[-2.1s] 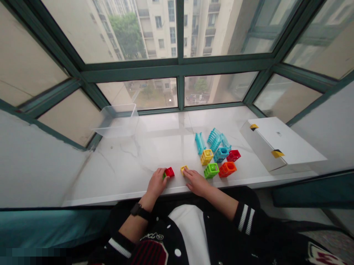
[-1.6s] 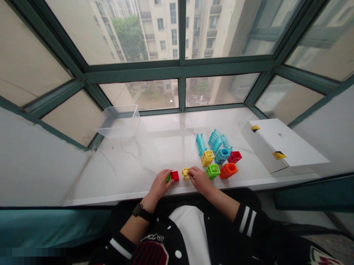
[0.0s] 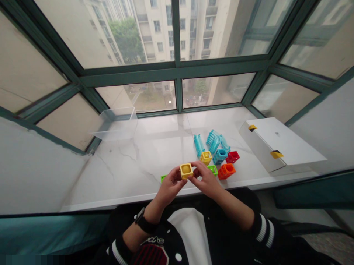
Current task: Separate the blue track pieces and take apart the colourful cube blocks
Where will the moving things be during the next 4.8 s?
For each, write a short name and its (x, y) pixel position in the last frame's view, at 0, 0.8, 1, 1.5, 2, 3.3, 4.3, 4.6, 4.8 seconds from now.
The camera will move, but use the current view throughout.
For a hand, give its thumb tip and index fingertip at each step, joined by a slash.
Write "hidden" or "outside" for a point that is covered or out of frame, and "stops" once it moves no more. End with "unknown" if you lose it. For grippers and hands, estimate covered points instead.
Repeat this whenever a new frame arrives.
yellow cube block: (186, 171) (210, 162) (221, 153) (216, 150) (208, 153) stops
left hand: (188, 180)/(186, 168) (206, 171)/(203, 157) (201, 160)/(199, 152) (204, 162)/(204, 153) (204, 162)/(205, 154) (204, 162)/(205, 154) (203, 163)/(203, 152) stops
right hand: (189, 176)/(188, 166) (214, 170)/(209, 155) (223, 160)/(221, 148) (219, 156)/(216, 146) (211, 158)/(208, 148) stops

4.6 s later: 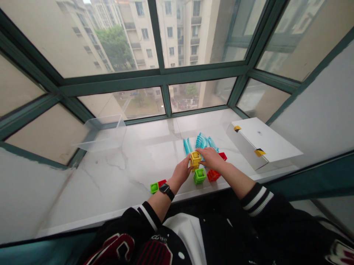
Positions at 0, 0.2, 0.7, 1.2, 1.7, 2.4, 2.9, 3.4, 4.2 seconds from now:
left hand: (192, 167)/(192, 154) (193, 167)/(192, 155) (193, 167)/(193, 158) (187, 178)/(188, 167) (197, 186)/(196, 175) (192, 186)/(191, 171) (154, 180)/(151, 172) (152, 181)/(149, 174) (155, 184)/(155, 178)
right hand: (200, 162)/(196, 153) (200, 162)/(196, 152) (200, 162)/(196, 152) (200, 162)/(195, 151) (214, 159)/(210, 149) (198, 159)/(193, 152) (198, 158)/(193, 153) (198, 158)/(193, 153) (214, 172)/(212, 166)

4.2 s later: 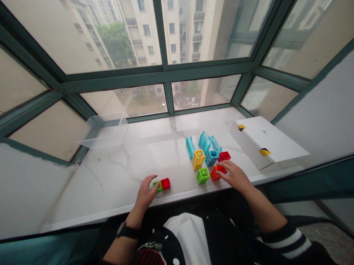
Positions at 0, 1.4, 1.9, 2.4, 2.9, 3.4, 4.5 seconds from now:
red cube block: (165, 183) (165, 183) (165, 183) (165, 183) (166, 183) (168, 183) (186, 175)
green cube block: (158, 186) (158, 186) (158, 186) (158, 186) (158, 186) (161, 185) (161, 175)
left hand: (158, 182)/(157, 176) (161, 188)/(161, 180) (161, 188)/(161, 180) (161, 188)/(161, 180) (162, 188)/(162, 180) (164, 188)/(164, 180) (166, 178)/(164, 169)
right hand: (218, 171)/(215, 165) (225, 156)/(224, 153) (210, 156)/(209, 152) (211, 157)/(210, 151) (217, 167)/(217, 164) (219, 165)/(218, 161) (192, 178)/(188, 168)

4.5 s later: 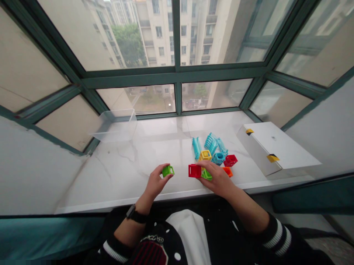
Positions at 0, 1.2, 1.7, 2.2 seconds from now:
red cube block: (195, 171) (188, 175) (190, 174) (200, 168)
left hand: (172, 174)/(170, 165) (189, 183)/(187, 170) (191, 183)/(187, 169) (198, 177)/(195, 164)
right hand: (198, 176)/(195, 166) (194, 180)/(188, 171) (193, 179)/(191, 162) (200, 175)/(202, 156)

